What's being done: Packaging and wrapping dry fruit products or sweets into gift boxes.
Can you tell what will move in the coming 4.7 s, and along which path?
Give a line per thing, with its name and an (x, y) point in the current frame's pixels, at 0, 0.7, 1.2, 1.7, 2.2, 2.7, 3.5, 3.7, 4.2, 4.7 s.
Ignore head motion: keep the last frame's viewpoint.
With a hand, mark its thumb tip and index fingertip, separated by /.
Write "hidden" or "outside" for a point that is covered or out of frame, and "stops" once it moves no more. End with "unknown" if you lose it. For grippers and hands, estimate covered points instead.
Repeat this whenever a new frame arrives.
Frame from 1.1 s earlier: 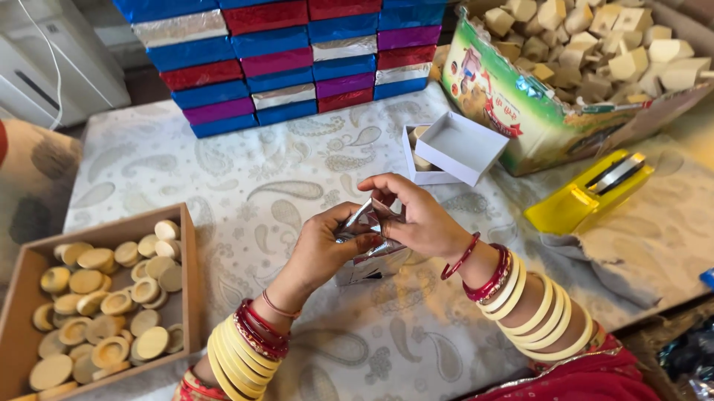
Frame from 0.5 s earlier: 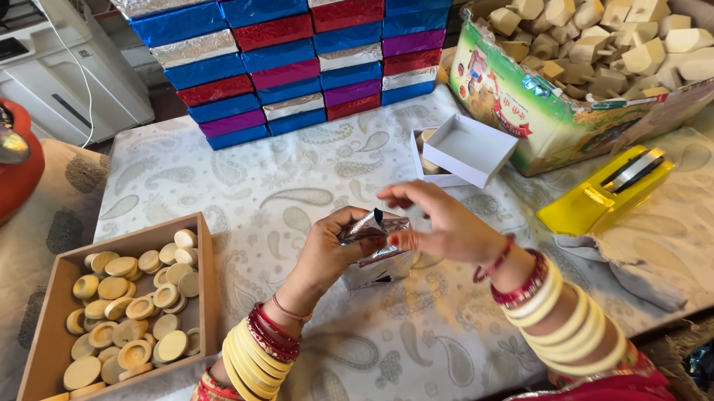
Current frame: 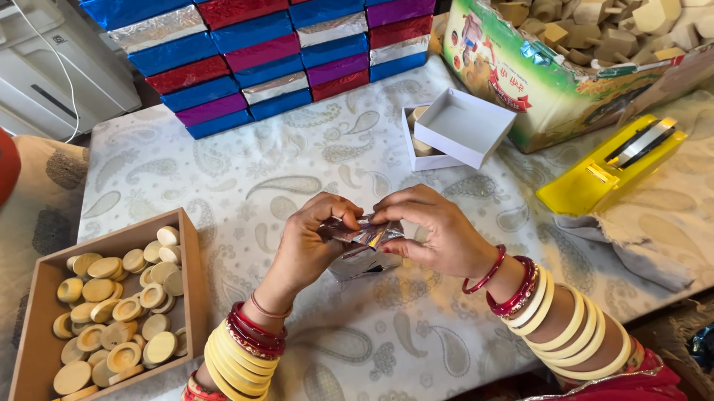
silver foil-wrapped box: (365, 245) (361, 243) (366, 237) (359, 236) (354, 235) (351, 226) (352, 237) (326, 235) (312, 223) (299, 223)
left hand: (358, 240)/(353, 225) (352, 242)/(353, 215) (348, 252)/(346, 240) (340, 257)/(343, 246) (349, 261)/(340, 246) (347, 236)/(315, 204) (350, 257)/(324, 222) (328, 250)/(301, 220) (315, 238)/(291, 214) (303, 231)/(279, 212)
right hand: (385, 250)/(376, 219) (377, 249)/(372, 208) (383, 247)/(377, 240) (377, 243)/(372, 241) (383, 239)/(376, 246) (389, 240)/(381, 235) (371, 248)/(368, 183) (416, 199)/(433, 159) (630, 170)/(636, 177) (605, 166)/(601, 171)

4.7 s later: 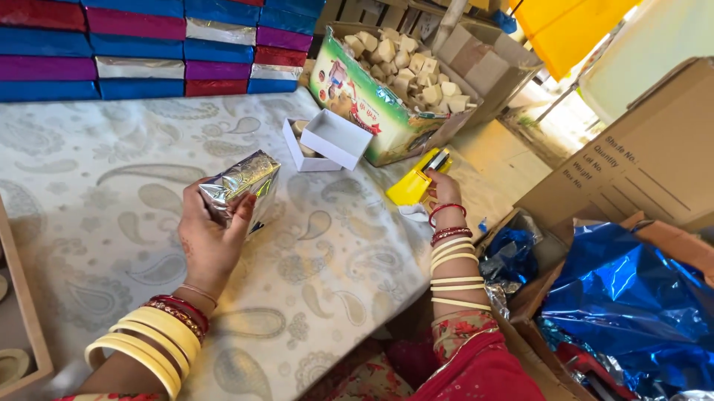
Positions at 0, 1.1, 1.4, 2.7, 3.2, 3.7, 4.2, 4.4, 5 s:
silver foil-wrapped box: (241, 192) (247, 194) (251, 192) (263, 208) (258, 199) (259, 195) (263, 194) (266, 203) (278, 226)
left hand: (249, 199)/(213, 182) (258, 204)/(219, 185) (261, 205)/(223, 185) (263, 209)/(241, 202) (266, 209)/(238, 198) (256, 200)/(236, 190) (209, 192)/(178, 166) (192, 198)/(189, 178) (248, 217)/(212, 199)
right hand: (431, 168)/(427, 174) (445, 170)/(444, 170) (432, 185)/(431, 186) (332, 198)/(329, 203) (280, 200)/(286, 207) (286, 195)/(301, 192) (283, 210)/(285, 185) (275, 233)/(274, 206) (300, 193)/(282, 175)

